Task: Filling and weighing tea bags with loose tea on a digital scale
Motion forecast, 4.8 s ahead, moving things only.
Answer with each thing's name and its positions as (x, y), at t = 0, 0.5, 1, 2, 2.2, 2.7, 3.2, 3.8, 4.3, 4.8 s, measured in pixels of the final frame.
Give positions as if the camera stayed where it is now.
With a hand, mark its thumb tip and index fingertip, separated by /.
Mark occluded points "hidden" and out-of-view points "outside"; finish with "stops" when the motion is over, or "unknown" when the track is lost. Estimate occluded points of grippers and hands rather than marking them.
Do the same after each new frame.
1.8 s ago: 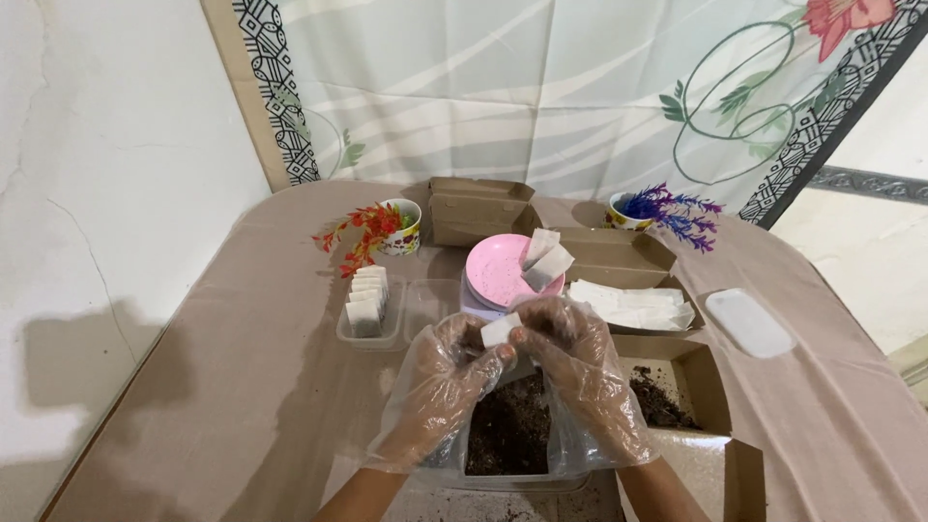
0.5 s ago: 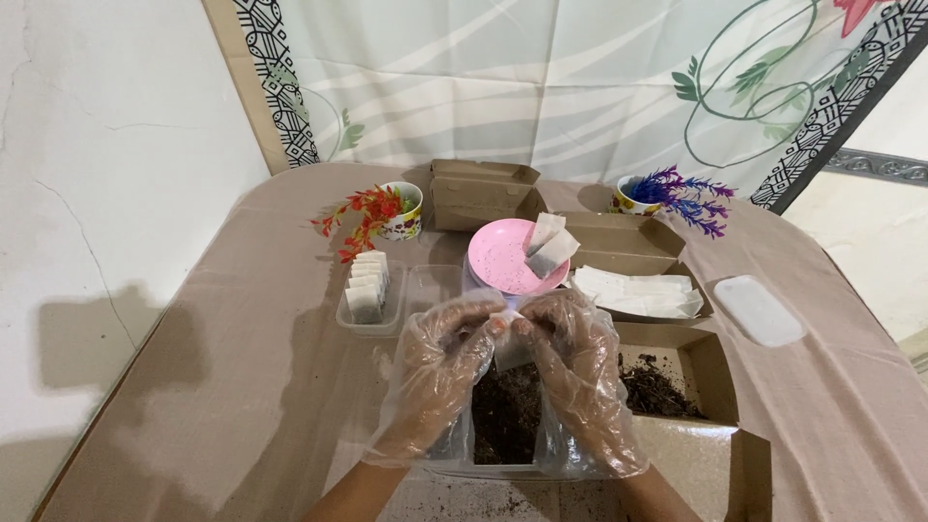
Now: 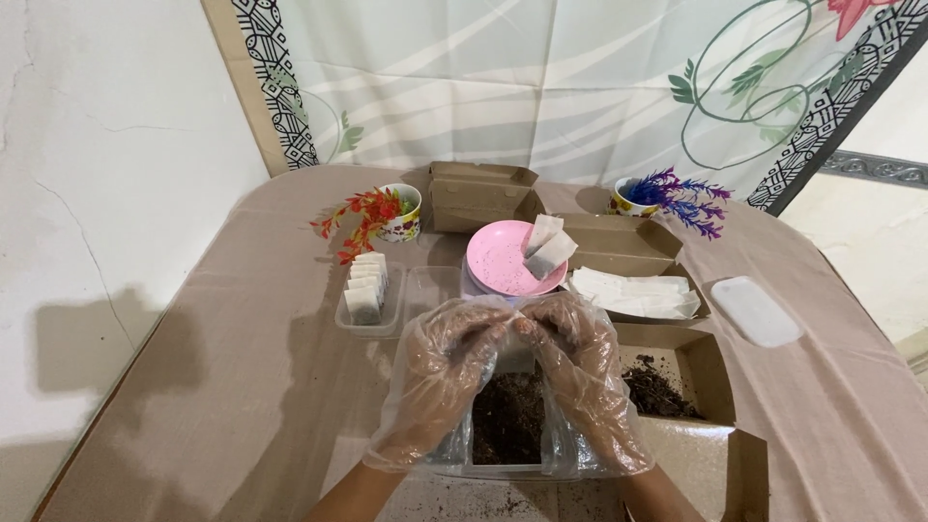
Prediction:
filled white tea bag: (515, 345) (510, 343) (510, 338) (508, 347) (506, 340) (545, 328) (418, 302) (359, 300) stops
left hand: (508, 331)/(512, 313) (509, 327)/(510, 320) (510, 333)/(510, 316) (511, 342)/(513, 337) (520, 359)/(533, 353) (522, 383)/(516, 385) (529, 440)/(527, 435) (513, 446)/(507, 431) (523, 439)/(518, 435) (523, 421)/(523, 419)
right hand: (517, 318)/(515, 322) (518, 324)/(512, 319) (519, 329)/(516, 312) (528, 337)/(519, 324) (517, 337)/(516, 332) (550, 318)/(558, 327) (404, 292)/(419, 312) (341, 285)/(353, 286) (402, 225)/(400, 244) (539, 219)/(548, 217)

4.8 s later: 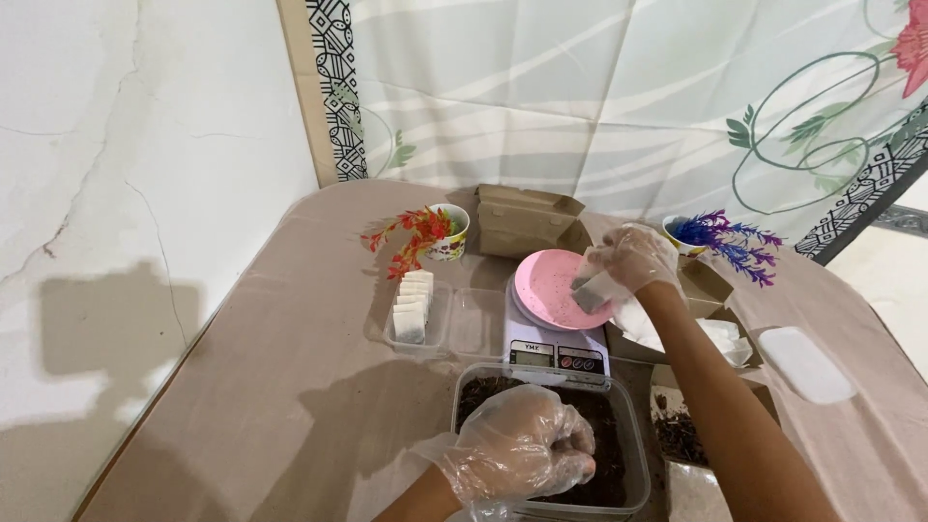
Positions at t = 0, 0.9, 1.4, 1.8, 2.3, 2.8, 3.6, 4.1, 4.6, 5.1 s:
filled white tea bag: (593, 270) (581, 309) (564, 352) (558, 359) (575, 394) (579, 391) (581, 392) (580, 387) (572, 391) (577, 381)
left hand: (585, 467)/(582, 464) (572, 385)/(541, 316) (561, 367)/(554, 354) (571, 372)/(557, 354) (571, 364)/(572, 363) (572, 364)/(568, 365) (567, 365)/(566, 361) (588, 384)/(584, 356) (570, 368)/(566, 361) (505, 372)/(529, 343)
right hand: (590, 253)/(598, 252) (595, 275)/(595, 285) (567, 369)/(565, 368) (572, 359)/(563, 365) (578, 362)/(579, 355) (581, 369)/(574, 359) (586, 363)/(578, 363) (589, 364)/(577, 367) (590, 367)/(589, 364) (589, 372)/(582, 360)

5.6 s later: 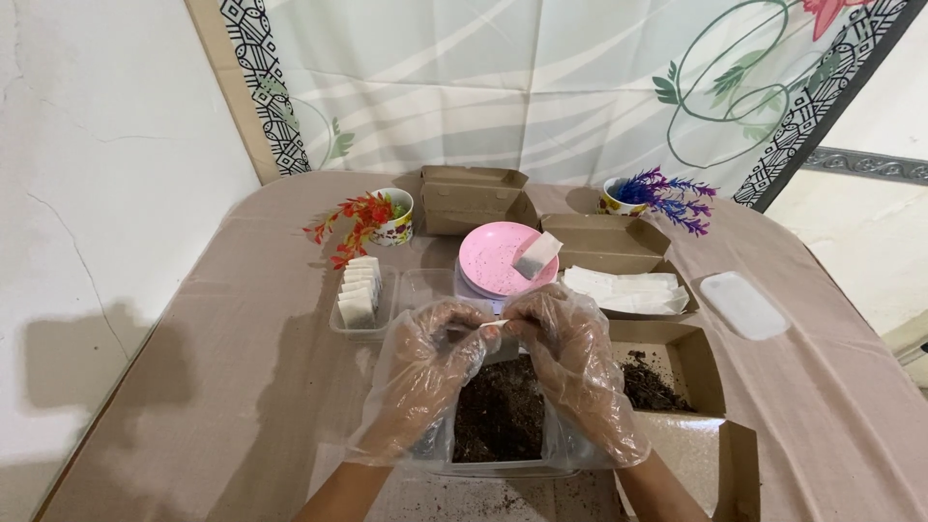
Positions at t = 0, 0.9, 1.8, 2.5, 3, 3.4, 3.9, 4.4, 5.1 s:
filled white tea bag: (497, 336) (505, 349) (416, 298) (357, 305) (359, 306) (356, 310) stops
left hand: (498, 329)/(494, 330) (505, 341)/(501, 341) (526, 431)/(516, 431) (523, 446)/(503, 437) (525, 444)/(511, 437) (525, 445)/(513, 437) (528, 446)/(516, 437) (517, 448)/(512, 440) (503, 397)/(508, 409)
right hand: (515, 320)/(520, 320) (512, 331)/(505, 320) (419, 288)/(417, 301) (363, 298)/(362, 291) (366, 299)/(361, 293) (366, 293)/(364, 296) (367, 305)/(366, 302) (369, 312)/(373, 307) (393, 266)/(381, 273)

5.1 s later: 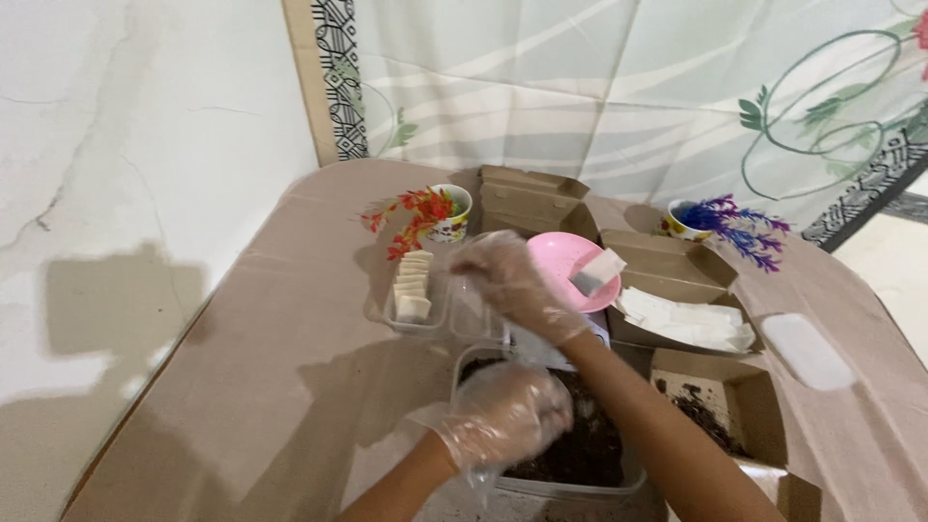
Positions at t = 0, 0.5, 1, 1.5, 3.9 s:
long empty tea bag sleeve: hidden hidden (669, 317) (687, 287) (585, 363)
left hand: (559, 418)/(562, 430) (571, 365)/(560, 386) (567, 372)/(569, 368) (569, 373)/(577, 372) (580, 367)/(573, 356)
right hand: (458, 267)/(446, 273) (671, 307)/(671, 294) (653, 322)/(654, 315) (685, 304)/(694, 298) (600, 322)/(620, 343)

